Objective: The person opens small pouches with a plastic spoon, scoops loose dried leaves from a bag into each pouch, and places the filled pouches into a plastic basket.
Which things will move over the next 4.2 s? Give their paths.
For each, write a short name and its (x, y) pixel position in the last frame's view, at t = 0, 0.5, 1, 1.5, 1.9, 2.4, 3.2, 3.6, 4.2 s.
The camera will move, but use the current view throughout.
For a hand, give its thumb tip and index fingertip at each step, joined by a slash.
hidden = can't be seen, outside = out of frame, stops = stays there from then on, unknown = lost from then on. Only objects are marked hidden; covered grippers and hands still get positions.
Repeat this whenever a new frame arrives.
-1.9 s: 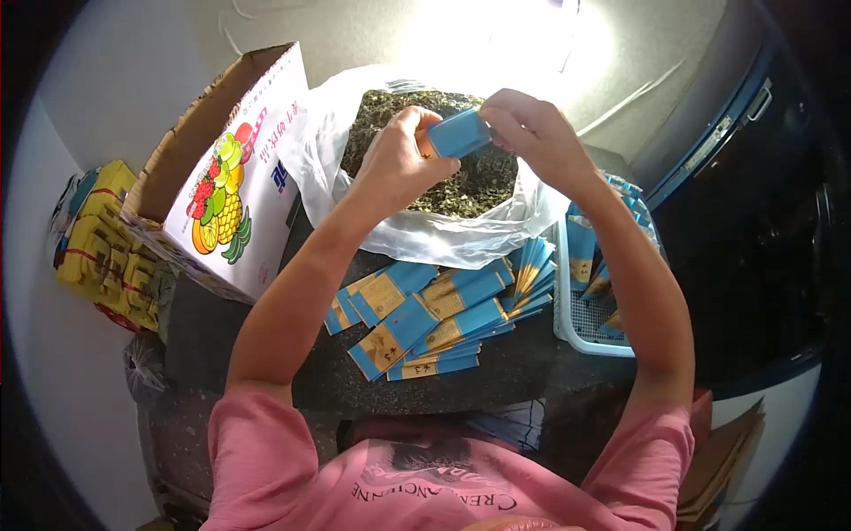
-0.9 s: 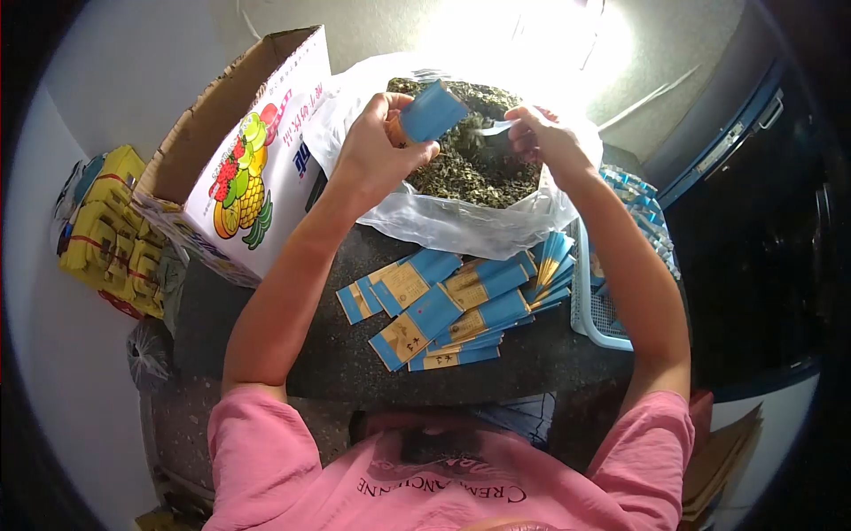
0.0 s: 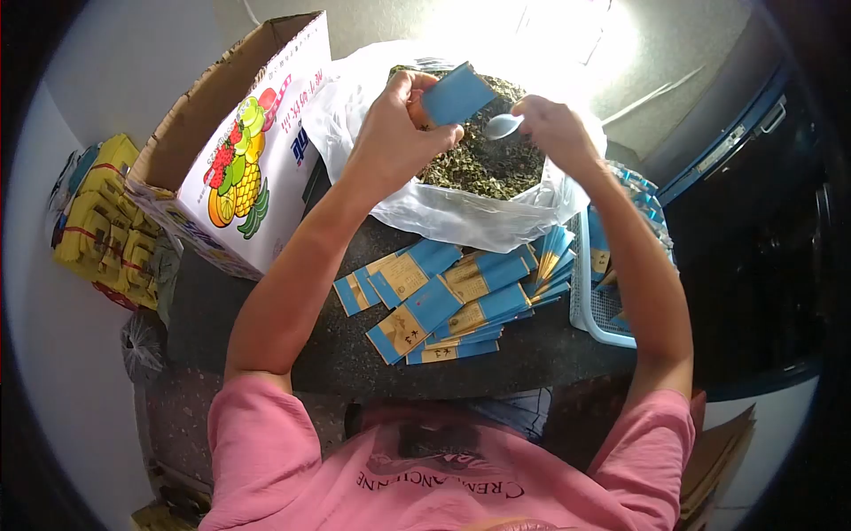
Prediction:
clear plastic spoon: (507, 125) (517, 100) (519, 87) hidden hidden hidden hidden hidden (571, 399)
blue and gold pouch: (451, 98) (440, 110) (472, 105) (494, 94) (612, 201) (632, 274) (623, 271) (613, 271) (615, 268)
left hand: (457, 131)/(436, 90) (445, 141)/(425, 100) (487, 134)/(463, 92) (525, 105)/(506, 90) (627, 221)/(623, 225) (584, 344)/(594, 311) (542, 380)/(552, 354) (534, 381)/(544, 355) (441, 314)/(440, 293)
right hand: (520, 105)/(514, 111) (542, 82)/(529, 89) (540, 80)/(524, 75) (609, 104)/(588, 89) (688, 237)/(675, 226) (667, 285)/(664, 277) (646, 272)/(650, 260) (638, 273)/(641, 252) (587, 360)/(558, 369)

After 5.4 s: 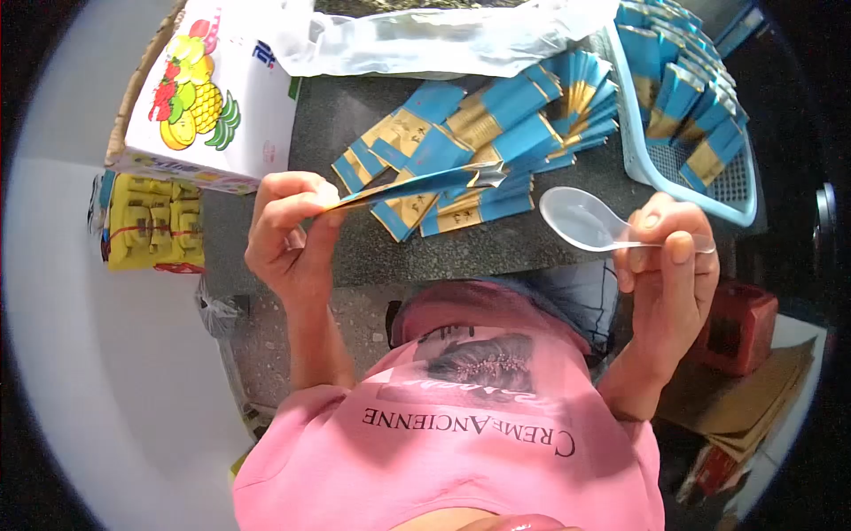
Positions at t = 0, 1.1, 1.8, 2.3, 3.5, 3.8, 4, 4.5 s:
clear plastic spoon: (612, 231) (620, 156) outside outside outside outside outside outside
blue and gold pouch: (412, 187) (515, 169) outside outside outside outside outside outside
left hand: (346, 204)/(327, 201) (524, 220)/(520, 107) outside outside outside outside outside outside
right hand: (680, 226)/(642, 220) (650, 124)/(610, 143) outside outside outside outside outside outside

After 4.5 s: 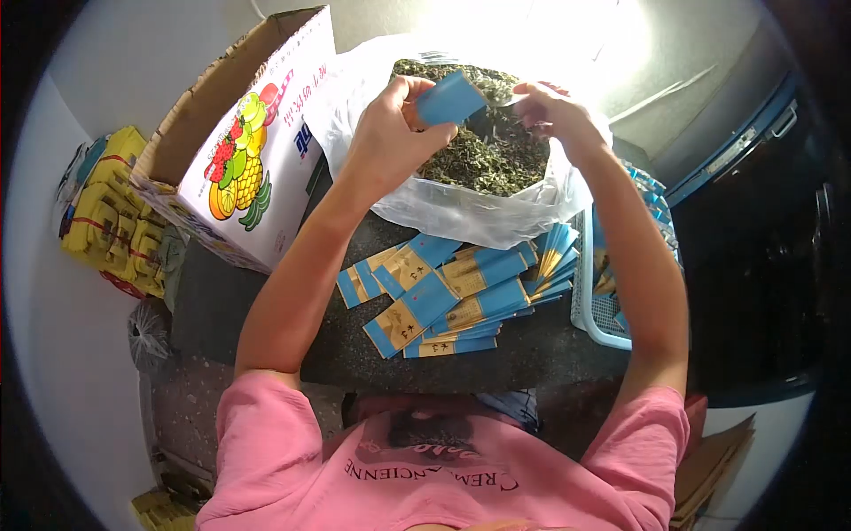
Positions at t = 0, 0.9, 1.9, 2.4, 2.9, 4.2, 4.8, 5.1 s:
clear plastic spoon: (511, 100) (538, 126) (531, 78) (659, 187) (739, 317) (680, 289) (684, 283) (689, 292)
blue and gold pouch: (617, 269) (617, 269) (617, 269) (617, 269) (617, 269) (627, 280) (635, 278) (633, 278)
blue and gold pouch: (443, 104) (480, 92) (486, 100) (501, 84) (706, 291) (649, 300) (653, 291) (649, 300)
left hand: (450, 129)/(435, 95) (485, 120)/(467, 85) (492, 127)/(472, 87) (509, 98)/(503, 85) (696, 292)/(690, 271) (630, 323)/(635, 301) (634, 322)/(634, 305) (634, 322)/(634, 309)
right hand: (525, 86)/(512, 93) (550, 104)/(546, 106) (557, 70)/(541, 60) (650, 138)/(631, 129) (729, 316)/(720, 298) (669, 300)/(676, 284) (670, 290)/(678, 271) (672, 297)/(683, 276)

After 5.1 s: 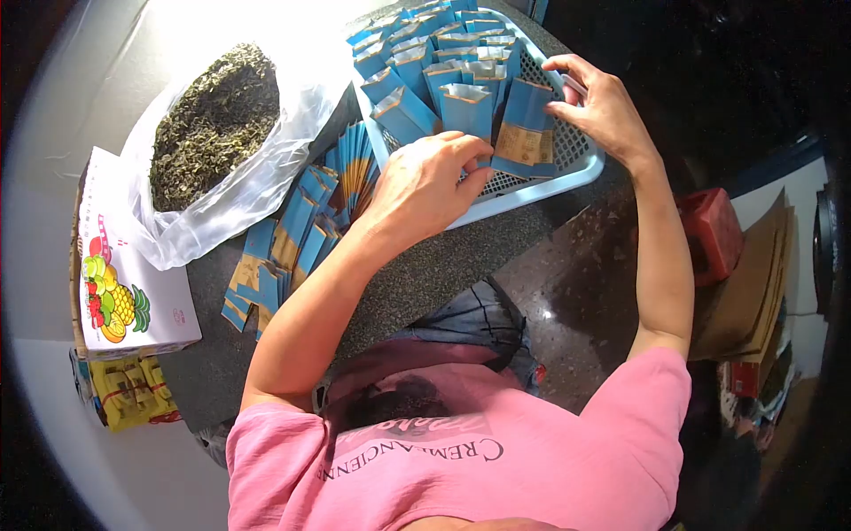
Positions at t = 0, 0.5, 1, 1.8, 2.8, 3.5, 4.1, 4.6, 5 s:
clear plastic spoon: (573, 85) hidden hidden hidden (546, 59) (563, 46) (497, 318) (399, 315) (386, 300)
blue and gold pouch: (467, 119) (465, 119) (462, 122) (458, 120) (457, 121) (457, 118) (444, 140) stops
blue and gold pouch: (521, 127) (520, 128) (512, 138) (501, 120) (507, 104) (509, 111) hidden hidden hidden
blue and gold pouch: (270, 292) (270, 292) (270, 292) (270, 292) (270, 292) (270, 292) (270, 292) (272, 302) (256, 302)
blue and gold pouch: (544, 139) (542, 139) (533, 139) (518, 139) hidden hidden hidden hidden hidden
left hand: (488, 174)/(483, 156) (490, 174)/(483, 157) (488, 172)/(480, 161) (484, 174)/(477, 157) (488, 172)/(480, 160) (488, 169)/(490, 157) (209, 276)/(209, 266) (282, 326)/(249, 304) (267, 331)/(235, 303)
right hand: (552, 105)/(548, 71) (544, 104)/(543, 77) (542, 123)/(536, 104) (533, 108)/(525, 100) (527, 74)/(524, 73) (535, 76)/(529, 53) (550, 225)/(483, 270) (413, 254)/(390, 281) (403, 265)/(393, 283)

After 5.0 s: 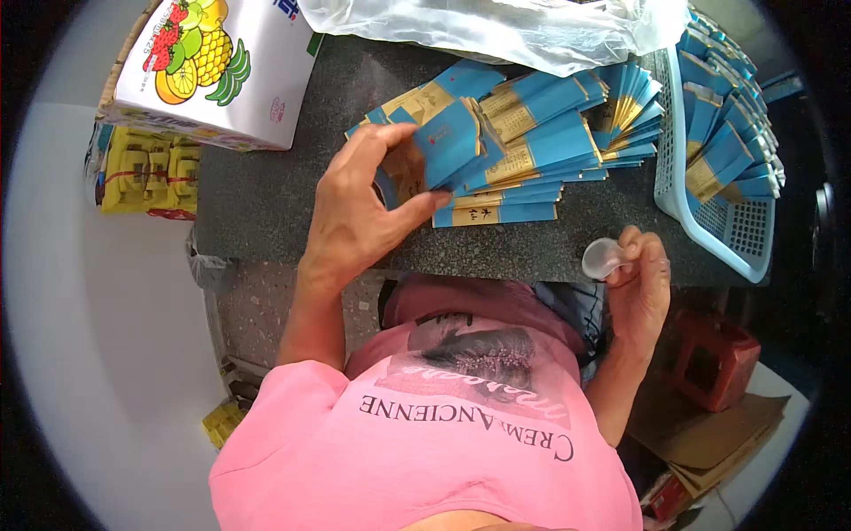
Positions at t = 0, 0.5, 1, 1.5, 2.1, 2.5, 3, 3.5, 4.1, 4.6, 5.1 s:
clear plastic spoon: (610, 259) (635, 234) (654, 232) (618, 277) (633, 219) (635, 26) outside outside outside outside outside
blue and gold pouch: (432, 151) (464, 143) (501, 187) (525, 240) (523, 188) (524, 37) outside outside outside outside outside
left hand: (441, 197)/(417, 136) (464, 185)/(447, 118) (507, 248)/(475, 138) (524, 302)/(536, 187) (523, 231)/(525, 147) (536, 74)/outside outside outside outside outside outside
right hand: (658, 244)/(628, 249) (683, 240)/(650, 238) (707, 256)/(670, 241) (627, 269)/(606, 260) (615, 208)/(613, 212) outside/(647, 34) outside outside unknown

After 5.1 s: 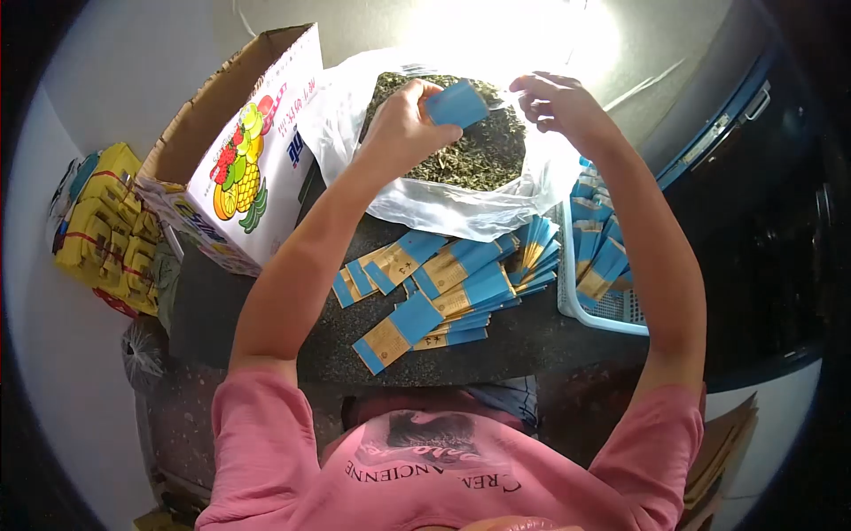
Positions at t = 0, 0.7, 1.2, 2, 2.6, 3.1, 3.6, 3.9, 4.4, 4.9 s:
clear plastic spoon: (505, 101) (623, 202) (682, 280) (670, 277) (673, 278) (687, 293) (549, 371) (528, 367) (529, 343) (546, 337)
blue and gold pouch: (452, 106) (541, 155) (621, 270) (632, 281) stops
blue and gold pouch: (398, 333) (398, 333) (398, 333) (398, 333) (398, 333) (398, 333) (398, 333) (406, 322) (413, 332) (462, 357)
left hand: (457, 134)/(438, 98) (542, 145)/(554, 168) (630, 292)/(628, 285) (590, 353)/(605, 347) (586, 359)/(600, 351) (580, 367)/(596, 359) (515, 371)/(526, 361) (431, 347)/(414, 304) (437, 362)/(413, 308) (477, 391)/(474, 325)
right hand: (524, 85)/(512, 90) (634, 143)/(610, 133) (663, 280)/(653, 269) (656, 277)/(654, 276) (652, 282)/(654, 271) (664, 295)/(669, 273) (581, 335)/(545, 345) (554, 326)/(526, 331) (565, 332)/(547, 333) (591, 331)/(568, 327)

